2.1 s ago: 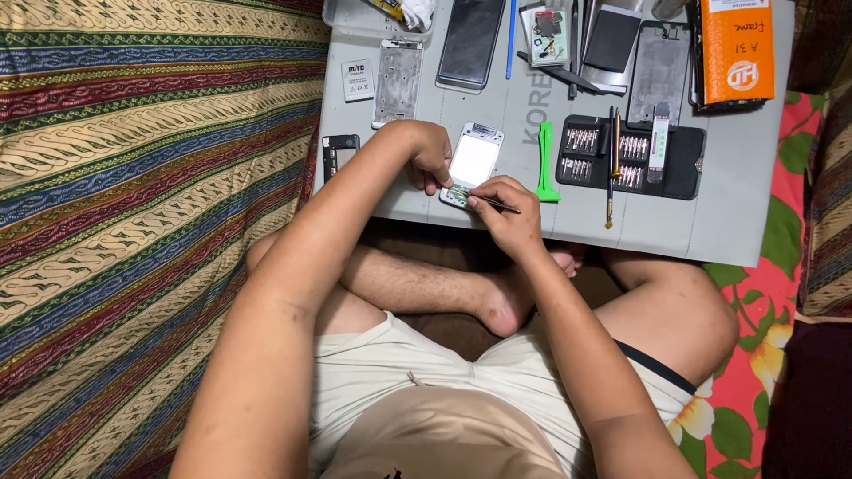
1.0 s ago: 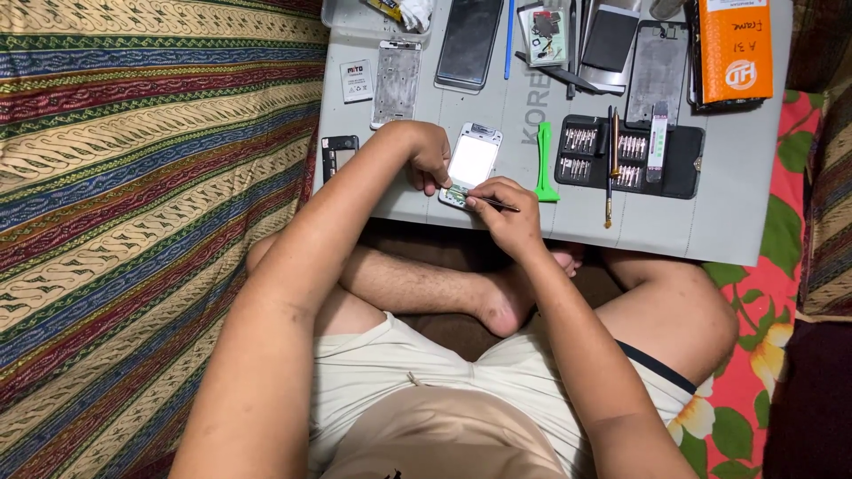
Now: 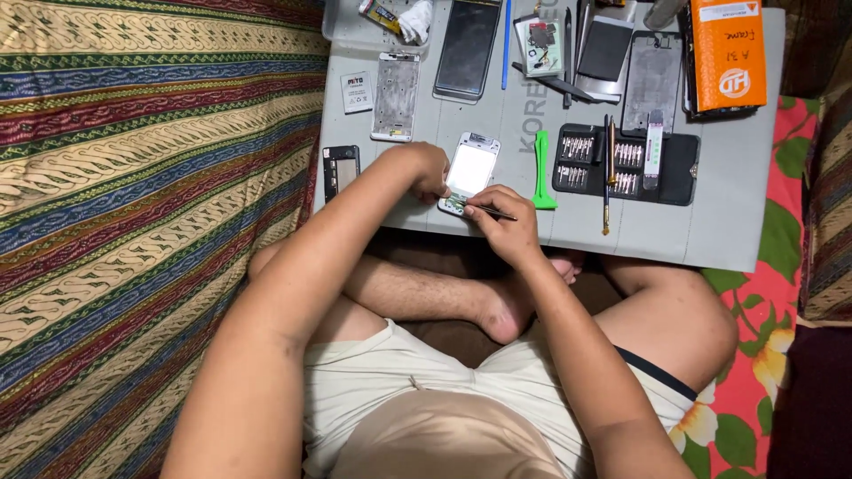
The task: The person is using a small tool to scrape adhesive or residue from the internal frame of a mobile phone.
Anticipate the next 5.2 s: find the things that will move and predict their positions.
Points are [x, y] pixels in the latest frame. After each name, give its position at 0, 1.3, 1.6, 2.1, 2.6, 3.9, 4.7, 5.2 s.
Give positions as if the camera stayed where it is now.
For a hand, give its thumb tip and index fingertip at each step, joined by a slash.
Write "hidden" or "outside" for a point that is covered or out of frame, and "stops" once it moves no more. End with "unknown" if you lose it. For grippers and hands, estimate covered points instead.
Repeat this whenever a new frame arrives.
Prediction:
metal tweezers: [487, 209] [498, 192] [505, 193] [508, 195] [509, 197] [511, 198] [502, 190] [503, 193]

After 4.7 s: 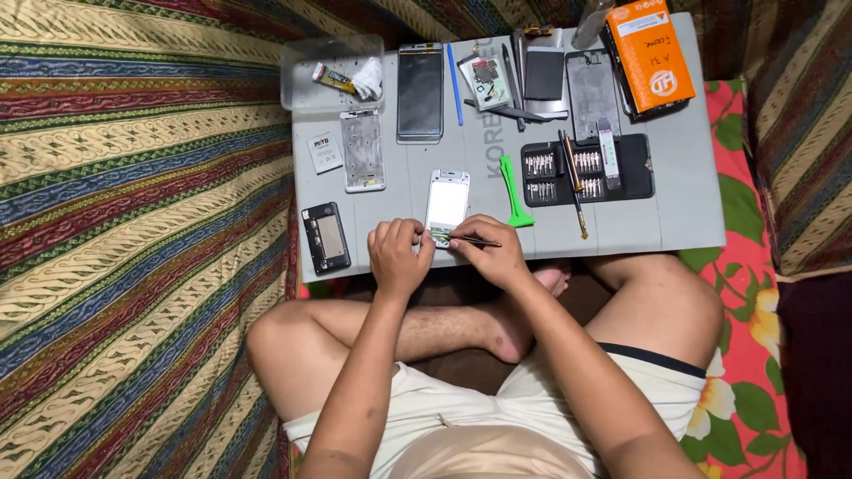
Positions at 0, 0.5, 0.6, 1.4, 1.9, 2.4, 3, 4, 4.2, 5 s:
white phone frame with green circuit board: [446, 209] [448, 209] [448, 209] [436, 216] [430, 223] stops
metal tweezers: [471, 239] [472, 241] [472, 241] [478, 204] [485, 210] stops
left hand: [425, 233]/[421, 235] [426, 234]/[421, 236] [425, 234]/[420, 236] [427, 235]/[424, 227] [412, 226]/[413, 225] [431, 124]/[442, 118] [490, 102]/[503, 96] [510, 124]/[517, 113] [511, 126]/[518, 115] [479, 151]/[492, 139]
right hand: [453, 243]/[453, 238] [454, 244]/[454, 239] [453, 245]/[454, 239] [475, 224]/[474, 183] [453, 234]/[461, 193] [390, 333]/[346, 345] [388, 368]/[347, 366] [396, 426]/[345, 421] [393, 430]/[343, 422] [377, 454]/[340, 440]

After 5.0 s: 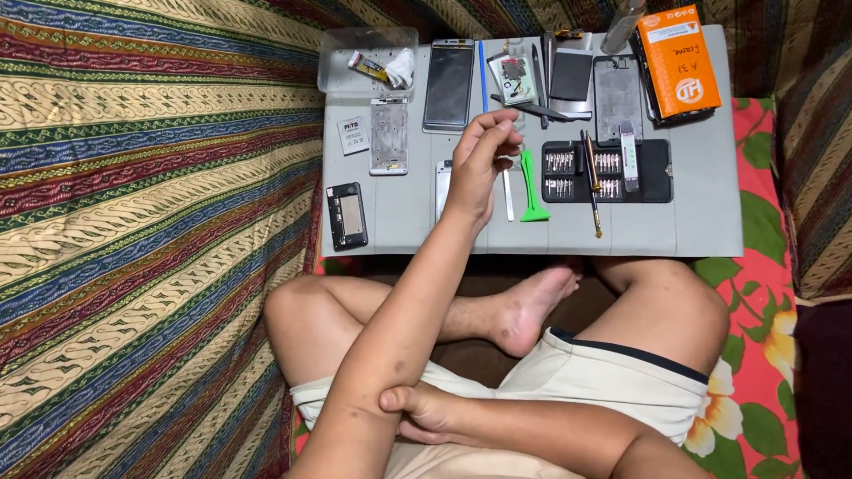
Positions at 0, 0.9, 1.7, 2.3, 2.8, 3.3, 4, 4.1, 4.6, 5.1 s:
left hand: [503, 127]/[515, 118] [459, 199]/[459, 186] [461, 211]/[444, 188] [456, 205]/[443, 187] [455, 205]/[443, 186] [454, 205]/[443, 186] [453, 204]/[442, 186] [452, 205]/[442, 185] [450, 211]/[442, 186] [454, 215]/[443, 184]
right hand: [387, 403]/[352, 394] [396, 416]/[390, 402] [483, 224]/[496, 195] stops

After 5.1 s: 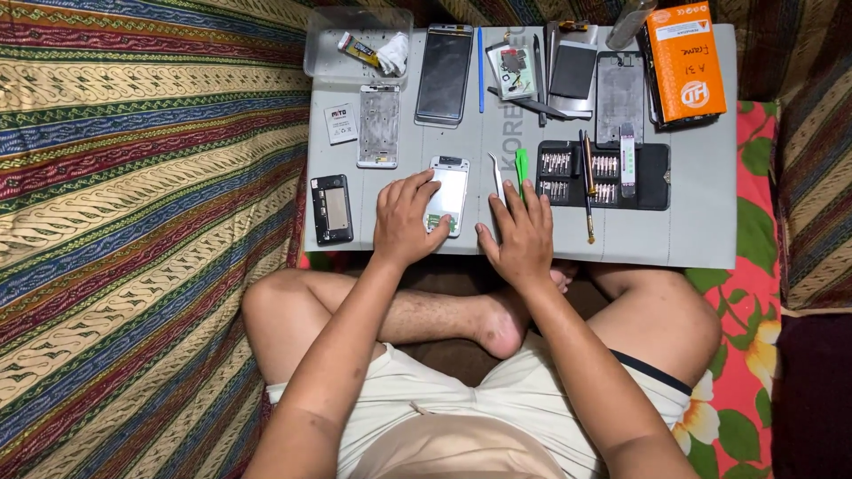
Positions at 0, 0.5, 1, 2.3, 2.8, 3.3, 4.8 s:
metal tweezers: [498, 182] [498, 182] [500, 188] [488, 210] [487, 215] [484, 217] [516, 208]
left hand: [448, 217]/[438, 184] [451, 223]/[443, 179] [448, 219]/[443, 180] [456, 234]/[448, 175] stops
right hand: [477, 224]/[491, 197] [477, 224]/[493, 198] [500, 209]/[505, 187] [483, 218]/[488, 205] [480, 216]/[481, 211] [480, 217]/[483, 214] [496, 208]/[503, 202]

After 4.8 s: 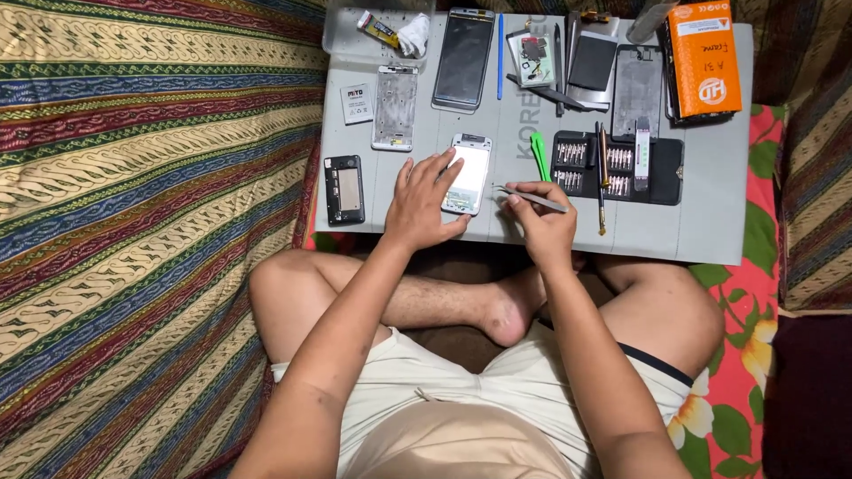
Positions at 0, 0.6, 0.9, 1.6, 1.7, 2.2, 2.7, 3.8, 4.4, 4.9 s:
metal tweezers: [531, 197] [503, 202] stops
right hand: [512, 197]/[518, 191] [490, 207]/[493, 196] [487, 209]/[488, 201] stops

